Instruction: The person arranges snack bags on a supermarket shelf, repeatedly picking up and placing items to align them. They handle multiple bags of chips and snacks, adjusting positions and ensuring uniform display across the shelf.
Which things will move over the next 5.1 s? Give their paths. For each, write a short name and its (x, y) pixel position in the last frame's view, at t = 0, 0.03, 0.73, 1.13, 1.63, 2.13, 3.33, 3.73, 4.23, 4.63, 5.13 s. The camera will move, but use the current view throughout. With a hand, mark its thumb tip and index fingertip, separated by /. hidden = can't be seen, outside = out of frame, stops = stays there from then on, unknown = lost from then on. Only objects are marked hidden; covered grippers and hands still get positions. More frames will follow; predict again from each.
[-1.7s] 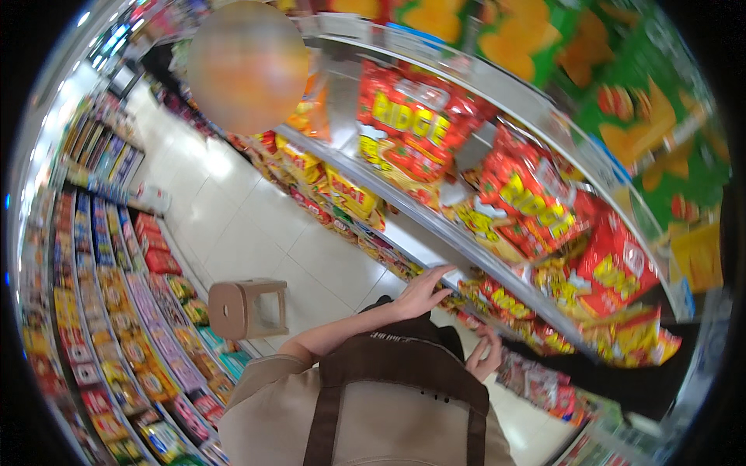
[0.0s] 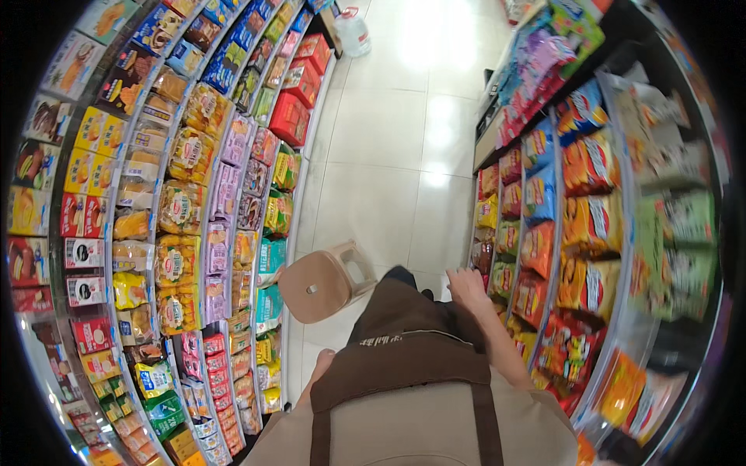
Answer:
left hand: (338, 350)/(337, 350) (340, 349)/(338, 349) (351, 86)/(349, 86) (346, 94)/(344, 100) (353, 26)/(350, 30) outside outside outside outside outside outside
right hand: (449, 288)/(451, 274) (447, 277)/(448, 263) (467, 179)/(470, 185) (451, 78)/(454, 84) (435, 12)/(436, 15) (451, 8)/(454, 13) outside outside outside outside outside

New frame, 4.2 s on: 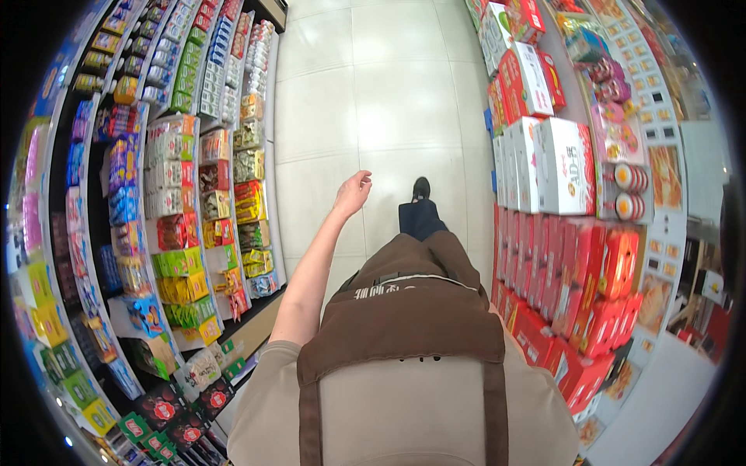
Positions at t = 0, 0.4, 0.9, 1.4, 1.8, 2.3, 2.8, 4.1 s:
left hand: (369, 187)/(368, 178) (345, 208)/(341, 207) (350, 65)/(347, 68) outside outside outside outside outside
right hand: (474, 304)/(472, 307) (481, 134)/(480, 134) (467, 55)/(466, 57) (469, 18)/(471, 24) outside outside outside outside

